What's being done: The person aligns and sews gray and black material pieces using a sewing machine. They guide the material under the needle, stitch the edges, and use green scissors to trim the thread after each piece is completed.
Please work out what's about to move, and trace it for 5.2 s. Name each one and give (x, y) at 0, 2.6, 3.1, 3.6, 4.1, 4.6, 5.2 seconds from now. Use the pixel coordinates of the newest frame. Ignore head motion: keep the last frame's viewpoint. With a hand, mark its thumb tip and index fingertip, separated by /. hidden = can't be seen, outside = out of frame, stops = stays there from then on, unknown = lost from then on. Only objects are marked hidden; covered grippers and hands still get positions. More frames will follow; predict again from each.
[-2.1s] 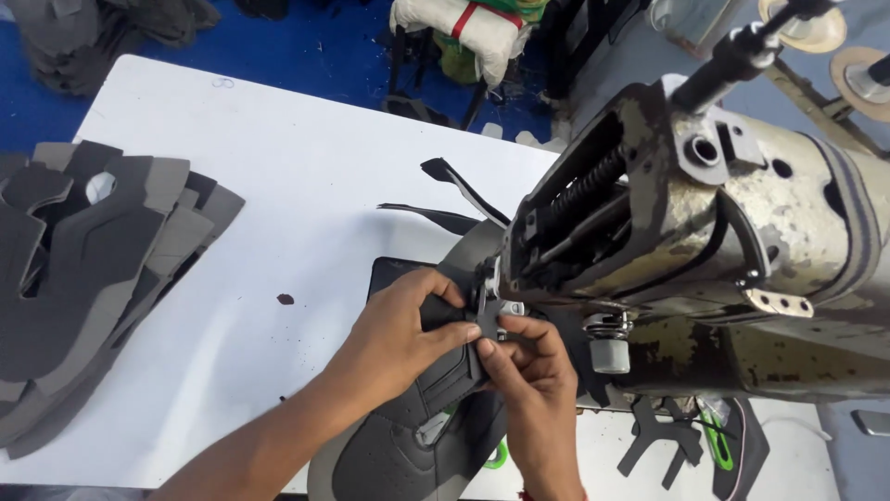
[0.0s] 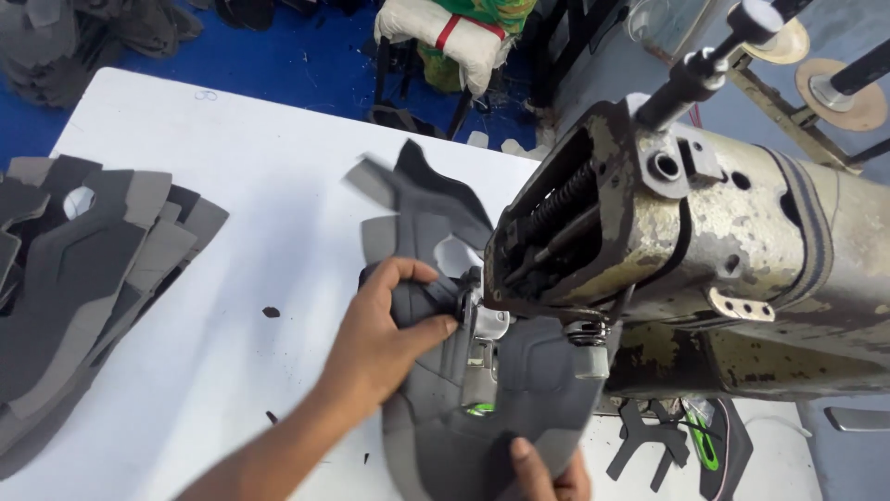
green-handled scissors: (480, 409) hidden outside (456, 445) stops
gray and black shoe upper: (428, 181) (266, 165) (257, 134) (299, 162) stops
gray and black shoe upper: (466, 376) (469, 372) (469, 372) (464, 356) (457, 340) (458, 333) (457, 305)
left hand: (455, 334)/(441, 287) (288, 247)/(272, 208) (366, 238)/(339, 206) (437, 389)/(439, 352) (451, 388)/(432, 338) (467, 369)/(436, 320) (483, 385)/(443, 284)

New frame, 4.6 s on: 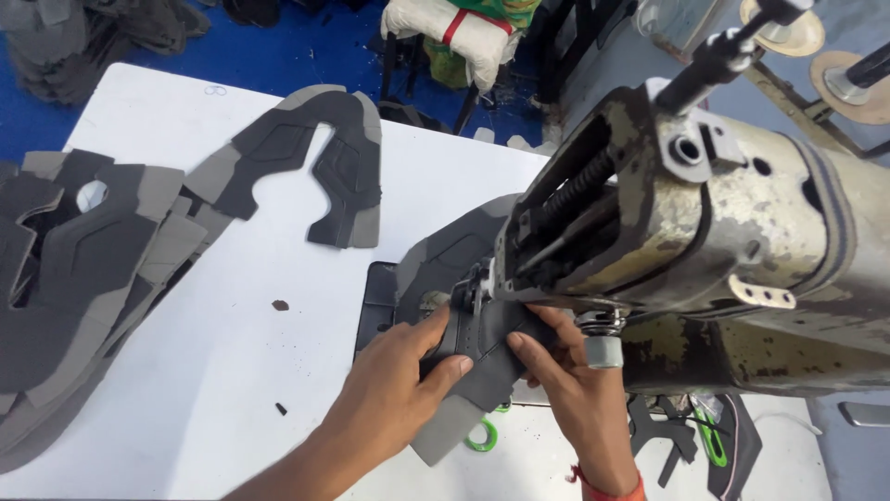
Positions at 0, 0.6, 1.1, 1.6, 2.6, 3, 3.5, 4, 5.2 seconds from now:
gray and black shoe upper: (466, 323) (463, 296) (451, 303) (460, 297) (486, 318) (484, 320) (502, 323) (488, 280) (439, 271)
left hand: (474, 359)/(442, 312) (490, 375)/(450, 276) (460, 336)/(461, 319) (466, 340)/(446, 301) (485, 370)/(473, 281) (456, 363)/(428, 369) (465, 335)/(459, 348) (469, 300)/(467, 315) (377, 476)/(376, 464)
right hand: (517, 340)/(527, 307) (522, 311)/(522, 319) (520, 308)/(520, 320) (526, 315)/(520, 308) (526, 347)/(523, 323) (524, 353)/(523, 322) (521, 353)/(526, 323) (528, 333)/(532, 306) (551, 353)/(565, 340)

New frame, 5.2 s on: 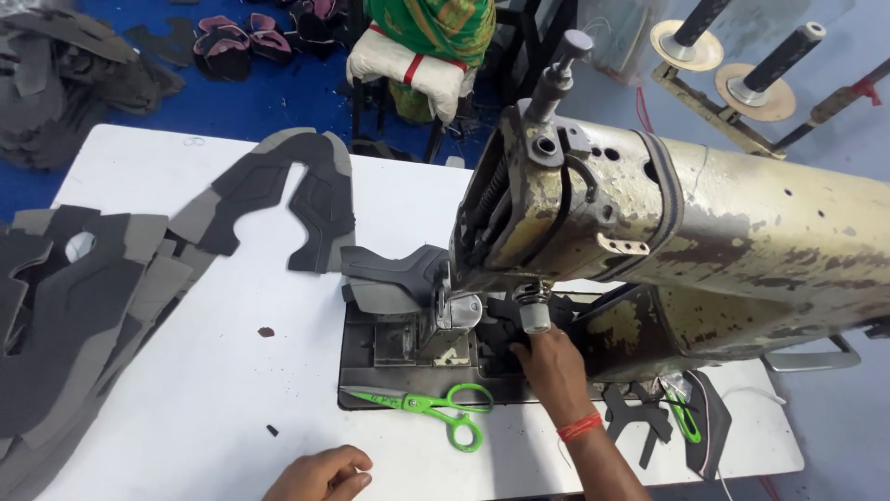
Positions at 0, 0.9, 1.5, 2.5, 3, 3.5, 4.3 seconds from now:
gray and black shoe upper: (58, 320) (58, 320) (58, 320) (90, 297) (192, 354) (497, 433) (453, 429)
small black forked overlay piece: (526, 341) (492, 395) (374, 436) hidden hidden hidden (437, 415)
left hand: (365, 476)/(365, 468) (373, 455)/(374, 447) (350, 447)/(357, 441) (39, 307)/outside (23, 403)/(28, 364) (394, 440)/(397, 385) (433, 451)/(417, 396)
right hand: (518, 345)/(530, 331) (552, 404)/(538, 388) (459, 432)/(443, 415) unknown

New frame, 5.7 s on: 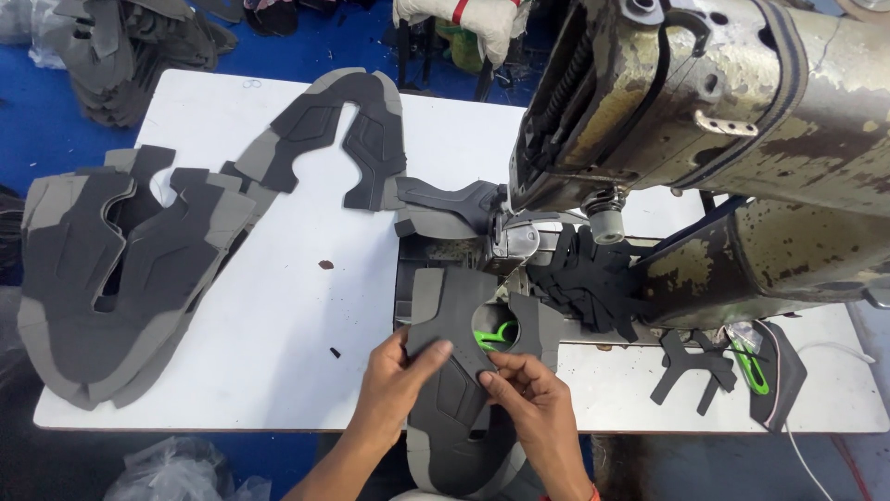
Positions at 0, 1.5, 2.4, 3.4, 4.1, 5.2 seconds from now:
gray and black shoe upper: (476, 383) (477, 384) (484, 383) (501, 387) (497, 395) (496, 400)
small black forked overlay piece: (459, 341) (460, 345) (466, 344) (481, 350) (481, 353) (479, 365)
left hand: (446, 344)/(448, 345) (466, 374)/(457, 358) (470, 375)/(460, 359) (444, 353)/(428, 336) (440, 364)/(440, 340) (469, 335)/(460, 294)
right hand: (488, 377)/(486, 360) (489, 377)/(483, 357) (502, 373)/(488, 359) (501, 388)/(506, 360) (511, 398)/(509, 372) (507, 409)/(508, 376)

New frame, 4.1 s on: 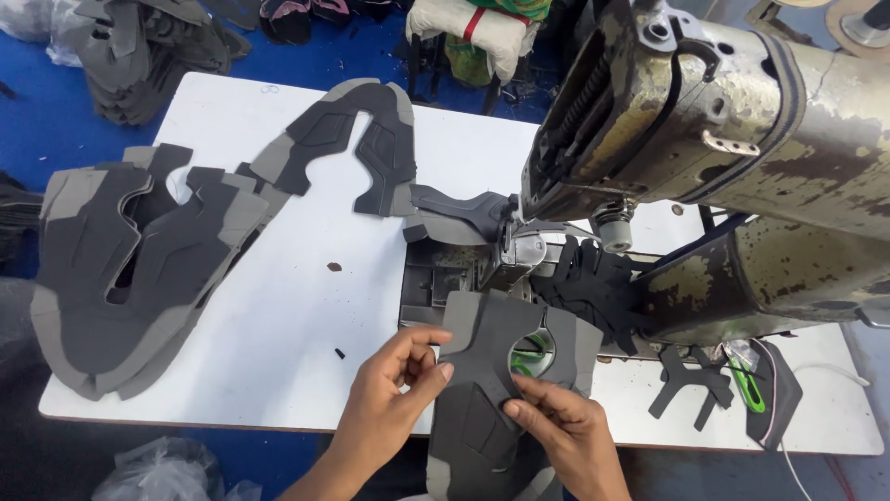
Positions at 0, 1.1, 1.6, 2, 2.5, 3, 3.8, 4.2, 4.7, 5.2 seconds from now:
gray and black shoe upper: (503, 404) (502, 409) (503, 413) (505, 406) (508, 405) (508, 402) (511, 331) (516, 326) (523, 322) (512, 307)
small black forked overlay piece: (488, 362) (486, 373) (488, 372) (488, 365) (494, 365) (493, 365) (508, 296) (513, 292) (512, 278) (516, 253)
left hand: (450, 370)/(450, 346) (480, 342)/(471, 302) (484, 331)/(478, 300) (483, 322)/(482, 300) (487, 327)/(493, 300) (482, 322)/(484, 301) (501, 251)/(498, 258) (504, 255)/(495, 259) (492, 272)/(475, 285) (498, 233)/(499, 231)
right hand: (516, 408)/(513, 381) (512, 418)/(513, 385) (513, 421)/(513, 396) (515, 409)/(513, 386) (515, 410)/(515, 387) (515, 411)/(513, 383) (536, 355)/(533, 323) (541, 348)/(536, 317) (541, 318)/(537, 292) (543, 283)/(544, 260)

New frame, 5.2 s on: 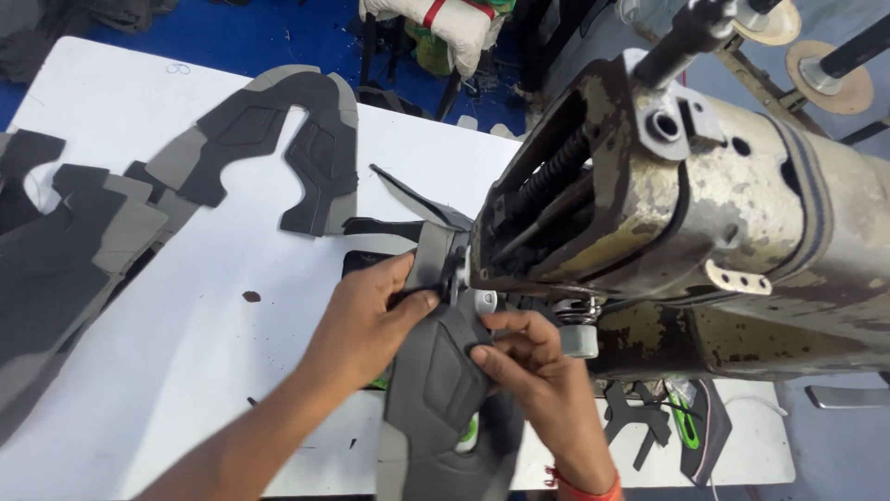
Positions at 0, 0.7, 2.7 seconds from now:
gray and black shoe upper: (448, 383) (383, 391) (433, 369)
small black forked overlay piece: (456, 317) (432, 308) (439, 260)
left hand: (437, 298)/(439, 292) (436, 315)/(419, 278) (437, 303)/(429, 254)
right hand: (484, 353)/(488, 323) (450, 340)/(465, 320) (469, 451)/(482, 422)

